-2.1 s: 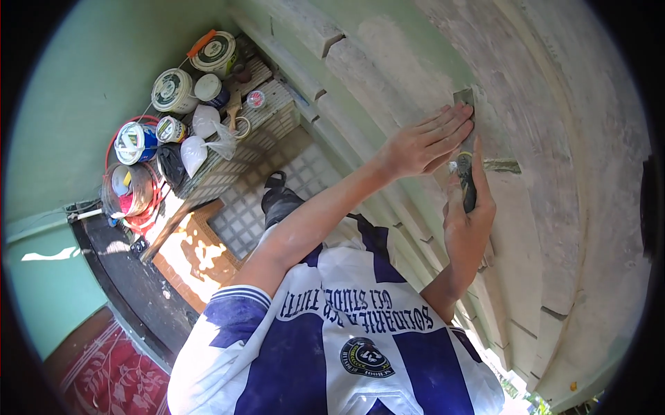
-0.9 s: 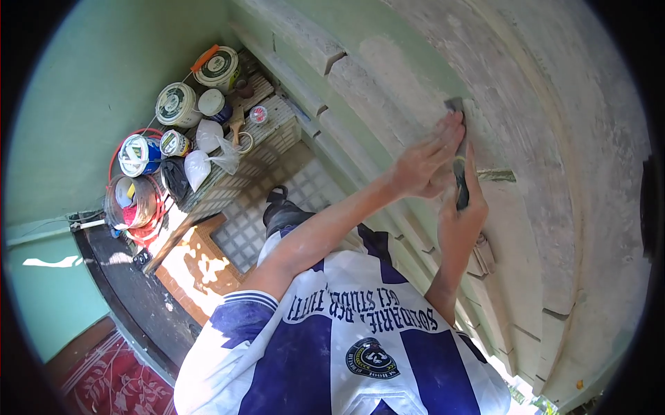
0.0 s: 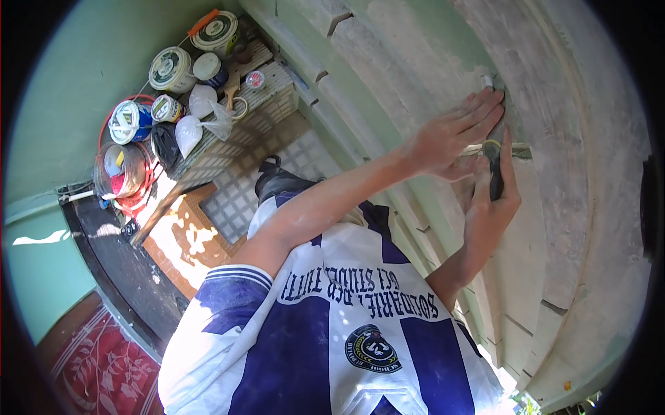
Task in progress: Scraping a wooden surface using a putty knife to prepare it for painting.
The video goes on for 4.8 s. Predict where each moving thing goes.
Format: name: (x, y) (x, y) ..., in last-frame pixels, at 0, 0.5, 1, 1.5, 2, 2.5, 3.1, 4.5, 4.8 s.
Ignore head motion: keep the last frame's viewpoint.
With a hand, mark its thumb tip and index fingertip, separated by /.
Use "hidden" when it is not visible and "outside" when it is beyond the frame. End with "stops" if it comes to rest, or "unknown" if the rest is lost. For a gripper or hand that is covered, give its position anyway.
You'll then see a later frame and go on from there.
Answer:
putty knife with black and yellow handle: (492, 142) (500, 140) (505, 151) (511, 178) (515, 185) (515, 161) (497, 132) (473, 116) (477, 139)
left hand: (481, 161)/(499, 110) (489, 161)/(505, 107) (485, 175)/(511, 120) (488, 200)/(518, 149) (488, 205)/(522, 158) (486, 184)/(517, 131) (480, 155)/(500, 99) (457, 138)/(467, 81) (451, 160)/(474, 102)
right hand: (484, 168)/(504, 131) (491, 165)/(509, 134) (498, 175)/(514, 144) (502, 200)/(517, 169) (504, 207)/(521, 177) (508, 182)/(520, 153) (493, 158)/(503, 129) (471, 136)/(484, 107) (472, 157)/(485, 128)

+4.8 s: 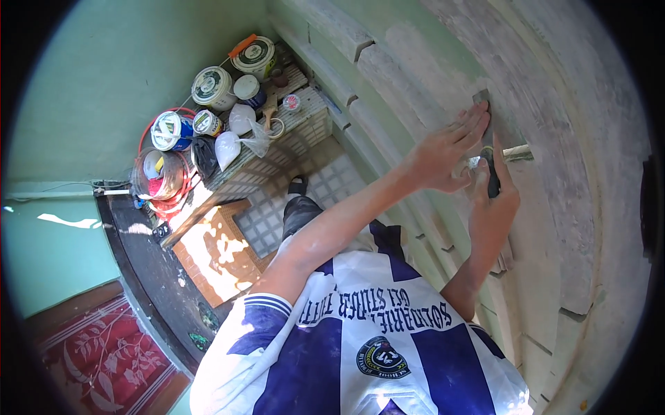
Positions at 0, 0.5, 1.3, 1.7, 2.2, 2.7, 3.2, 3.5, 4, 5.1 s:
putty knife with black and yellow handle: (487, 146) (468, 125) (461, 119) (464, 117) (451, 162) (458, 158) (470, 150) (463, 145) (463, 148) (467, 151)
left hand: (467, 170)/(482, 111) (449, 151)/(462, 93) (459, 156)/(466, 94) (452, 143)/(459, 80) (433, 154)/(435, 119) (442, 145)/(445, 114) (442, 143)/(467, 108) (436, 138)/(458, 99) (445, 150)/(463, 108) (458, 161)/(468, 110)
right hand: (482, 162)/(492, 135) (465, 144)/(475, 115) (469, 152)/(478, 122) (463, 138)/(472, 108) (452, 201)/(460, 147) (455, 197)/(473, 148) (466, 175)/(485, 138) (461, 174)/(476, 137) (458, 172)/(478, 138) (461, 166)/(480, 140)

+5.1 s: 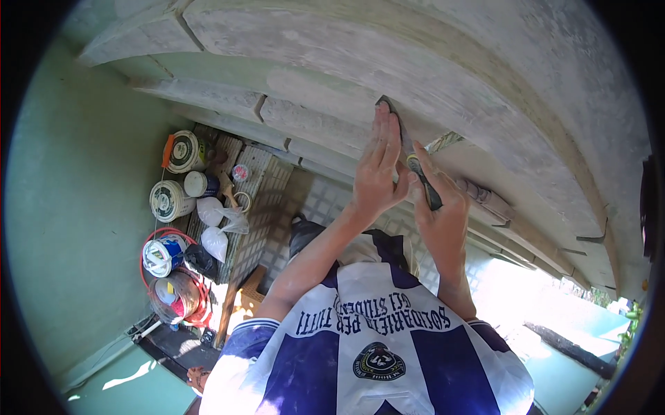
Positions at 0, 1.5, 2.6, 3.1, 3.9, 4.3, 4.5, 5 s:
putty knife with black and yellow handle: (410, 156) (388, 135) (394, 153) (401, 155) (408, 159) (410, 156) (408, 156) (402, 150)
left hand: (408, 164)/(389, 112) (397, 156)/(366, 105) (403, 161)/(370, 112) (410, 166)/(380, 116) (414, 169)/(390, 117) (414, 167)/(388, 115) (415, 166)/(385, 113) (412, 165)/(382, 113)
right hand: (411, 176)/(416, 142) (394, 162)/(394, 127) (400, 178)/(403, 143) (405, 177)/(410, 141) (409, 180)/(416, 145) (410, 180)/(414, 142) (411, 183)/(418, 146) (404, 170)/(405, 134)

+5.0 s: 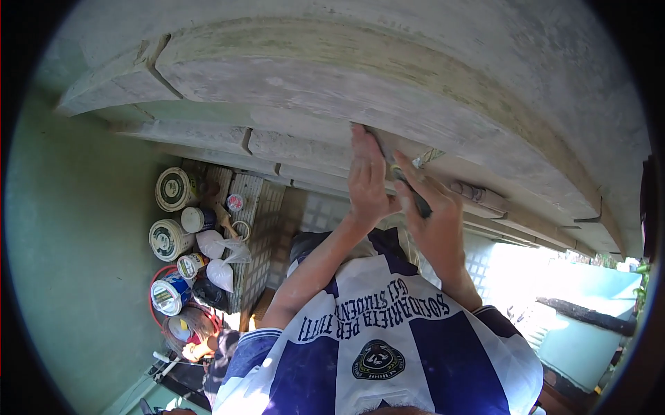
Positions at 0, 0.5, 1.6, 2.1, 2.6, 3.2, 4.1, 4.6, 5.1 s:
putty knife with black and yellow handle: (394, 167) (387, 164) (398, 174) (398, 172) (391, 167) (399, 166) (381, 150) (375, 157) (389, 167)
left hand: (406, 179)/(369, 132) (396, 167)/(354, 127) (408, 184)/(369, 136) unknown
right hand: (399, 188)/(396, 153) (397, 190)/(393, 153) (407, 198)/(404, 164) (403, 193)/(400, 159) (402, 189)/(397, 155) (407, 186)/(404, 154) (393, 174)/(387, 139) (387, 180)/(379, 146) (399, 185)/(389, 155)

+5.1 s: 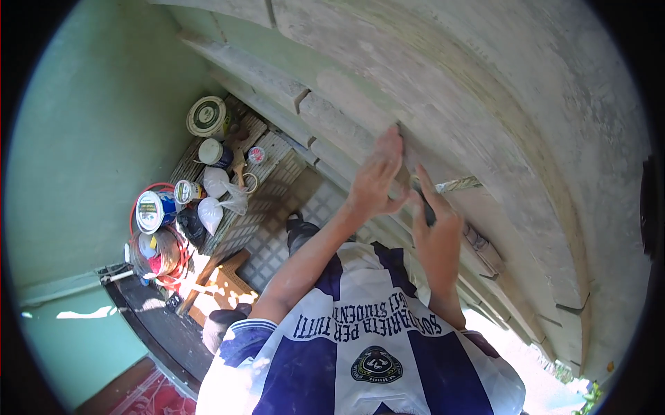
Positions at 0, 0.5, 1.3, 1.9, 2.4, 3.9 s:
putty knife with black and yellow handle: (415, 179) (393, 184) (325, 236) (335, 280) (436, 184) (426, 175)
left hand: (406, 186)/(394, 134) (382, 190)/(374, 150) (300, 222)/(308, 216) (321, 265)/(331, 255) (285, 174)/(284, 137) (345, 19)/outside
right hand: (417, 199)/(420, 168) (394, 214)/(399, 176) (315, 246)/(323, 235) (302, 309)/(332, 310) (464, 219)/(448, 227) (439, 221)/(442, 226)

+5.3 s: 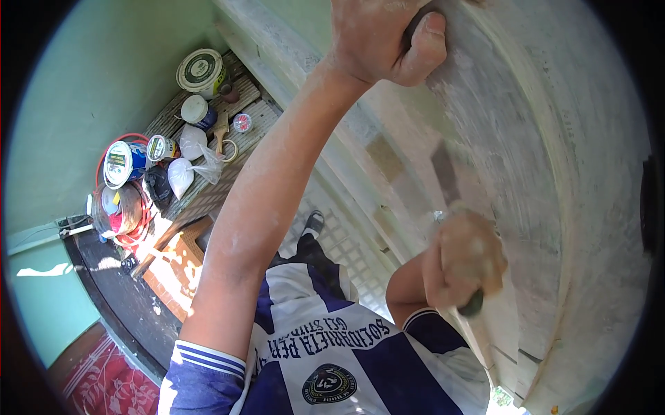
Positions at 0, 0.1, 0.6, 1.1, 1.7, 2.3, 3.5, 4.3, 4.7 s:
putty knife with black and yellow handle: (457, 216) (460, 229) (460, 213) (457, 225) (455, 227) (458, 230) (456, 225) (439, 210) (437, 206)
left hand: (461, 23)/outside (461, 26)/outside (458, 22)/outside (461, 16)/outside (457, 16)/outside (453, 13)/outside (449, 11)/outside (438, 22)/(457, 2) (441, 25)/(460, 2)
right hand: (462, 297)/(455, 289) (457, 274)/(452, 275) (467, 289)/(459, 281) (455, 283)/(450, 278) (451, 287)/(446, 279) (456, 290)/(447, 280) (454, 262)/(447, 261) (432, 219)/(431, 234) (429, 217)/(428, 233)

